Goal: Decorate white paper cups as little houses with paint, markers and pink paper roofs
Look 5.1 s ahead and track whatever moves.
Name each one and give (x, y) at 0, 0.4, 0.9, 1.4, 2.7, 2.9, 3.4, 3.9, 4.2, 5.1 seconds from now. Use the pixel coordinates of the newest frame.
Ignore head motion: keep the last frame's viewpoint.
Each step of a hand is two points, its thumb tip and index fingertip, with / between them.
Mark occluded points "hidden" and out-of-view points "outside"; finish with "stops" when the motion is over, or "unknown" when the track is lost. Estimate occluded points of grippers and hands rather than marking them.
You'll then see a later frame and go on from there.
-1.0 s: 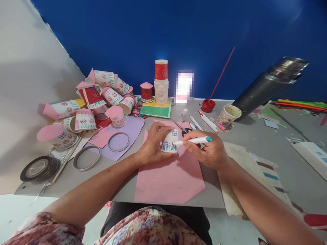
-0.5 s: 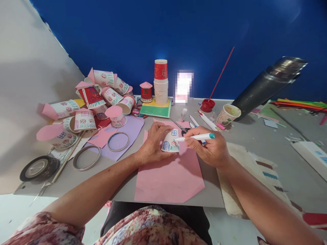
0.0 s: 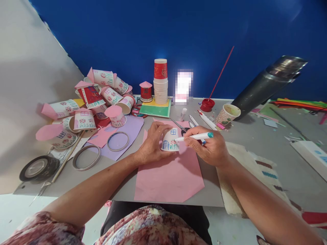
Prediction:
white marker with teal end: (194, 137) (194, 137) (194, 139) (195, 137) (195, 138) (196, 137) (197, 136) (197, 136) (200, 134) (180, 131)
right hand: (186, 137)/(185, 140) (186, 137)/(185, 140) (186, 138)/(185, 142) (185, 137)/(184, 141) (187, 137)/(186, 141) (188, 136)/(187, 140) (187, 136)/(186, 140) (187, 136)/(186, 139) (189, 134)/(188, 137) (175, 149)/(171, 130)

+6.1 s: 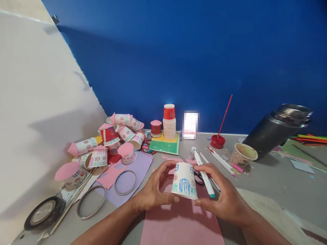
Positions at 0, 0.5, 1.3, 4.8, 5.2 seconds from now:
white paper cup with blue house drawing: (184, 180) (177, 167) (175, 170) (178, 168) (183, 173)
white marker with teal end: (203, 174) (215, 164) (204, 170) (200, 149) (200, 149)
left hand: (182, 205)/(181, 166) (175, 183)/(169, 158) (178, 179)/(176, 162) (170, 176)/(169, 156) (175, 178)/(177, 160)
right hand: (195, 195)/(194, 170) (203, 175)/(203, 159) (202, 178)/(195, 165) (187, 175)/(184, 174) (192, 190)/(185, 157)

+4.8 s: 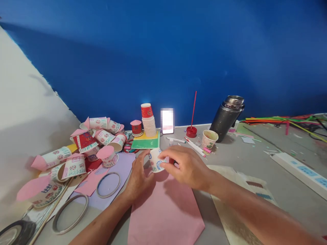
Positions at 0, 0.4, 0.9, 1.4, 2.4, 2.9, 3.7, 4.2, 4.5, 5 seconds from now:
white paper cup with blue house drawing: (157, 160) (163, 164) (160, 168) (161, 172) (155, 165) (143, 137) stops
large pink paper sheet: (163, 208) (163, 208) (163, 208) (163, 208) (163, 208) (163, 208) (168, 215) (169, 217) (172, 215) (172, 215)
thin metal ring: (108, 185) (108, 185) (108, 185) (108, 185) (108, 185) (108, 185) (108, 185) (108, 185) (111, 186) (116, 183)
black-handled scissors: (173, 162) (173, 162) (173, 162) (173, 162) (176, 162) (175, 162) (175, 168) stops
left hand: (152, 170)/(149, 152) (156, 171)/(156, 154) (158, 176)/(151, 149) (150, 165)/(151, 155) (156, 167)/(154, 154) (147, 143)/(140, 125) outside/(199, 221) outside/(187, 229) (110, 197)/(113, 191) (118, 193)/(119, 192)
right hand: (162, 163)/(159, 163) (172, 178)/(163, 150) (169, 180)/(161, 157) (183, 152)/(185, 157) (179, 164)/(183, 166) (181, 167)/(184, 167) (180, 171)/(184, 171) (182, 175)/(187, 176) stops

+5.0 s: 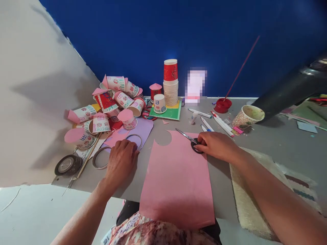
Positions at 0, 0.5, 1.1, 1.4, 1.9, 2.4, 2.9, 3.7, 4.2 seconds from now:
thin metal ring: (133, 143) (183, 143) (184, 143) (183, 143) stops
black-handled scissors: (193, 141) (195, 135) (198, 134) stops
left hand: (135, 151)/(136, 150) (181, 153)/(179, 156) (188, 165)/(184, 164) (191, 174)/(189, 167) (190, 173)/(188, 167) (189, 174)/(188, 169) (190, 173)/(187, 169) (189, 173)/(187, 169) (190, 173)/(188, 165)
right hand: (197, 145)/(202, 146) (200, 140)/(206, 143) (193, 150)/(190, 149) (189, 149)/(188, 153) (188, 148)/(189, 152) stops

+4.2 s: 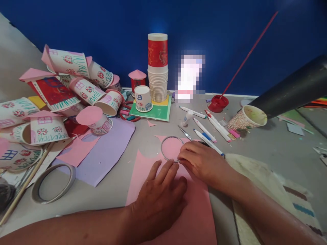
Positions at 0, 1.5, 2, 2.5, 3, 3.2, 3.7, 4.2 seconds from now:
white marker with pink end: (204, 130) (204, 130) (204, 130) (225, 131) (197, 148) (190, 144) (176, 146) (188, 145)
left hand: (183, 196)/(181, 184) (184, 196)/(178, 175) (186, 194)/(179, 178) (186, 195)/(178, 178) (184, 194)/(181, 174) (185, 194)/(179, 174) (186, 192)/(176, 177) (186, 194)/(176, 177)
right hand: (182, 159)/(181, 163) (193, 134)/(189, 138) (212, 130)/(211, 135) (217, 128)/(218, 133) (195, 141)/(196, 141) (189, 140)/(191, 141) (177, 142)/(175, 145) (188, 142)/(187, 146)

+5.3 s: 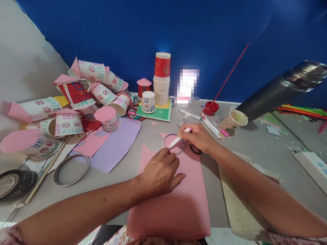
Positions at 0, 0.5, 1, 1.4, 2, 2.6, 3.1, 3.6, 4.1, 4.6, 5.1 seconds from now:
large pink paper sheet: (171, 182) (171, 182) (171, 182) (171, 182) (171, 182) (169, 182) (168, 181) (148, 177) (153, 142) (154, 153) (139, 148)
thin metal ring: (174, 144) (174, 144) (174, 144) (174, 144) (177, 144) (146, 134) (146, 134) (146, 134) hidden hidden hidden
white marker with pink end: (179, 138) (180, 136) (190, 136) (180, 129) (216, 135) (226, 135) stops
black-handled scissors: (192, 144) (192, 144) (192, 144) (192, 144) (192, 144) (196, 141) (198, 142) (227, 140) (211, 139) (211, 150) (204, 153)
left hand: (184, 175)/(176, 169) (184, 175)/(175, 171) (183, 175)/(175, 172) (184, 176)/(174, 172) (175, 154)/(178, 153) (144, 174)/(133, 169) (143, 172)/(139, 178) (137, 158)/(137, 145) (181, 179)/(170, 184) (173, 164)/(174, 187) (158, 169)/(161, 179)
right hand: (179, 135)/(180, 139) (179, 135)/(178, 139) (190, 133)/(189, 138) (177, 129)/(175, 134) (216, 137)/(209, 133) (200, 148)/(201, 149) (199, 147)/(202, 150) (216, 154)/(203, 145) (195, 150)/(198, 148) (201, 160)/(199, 159) (212, 157)/(193, 168)

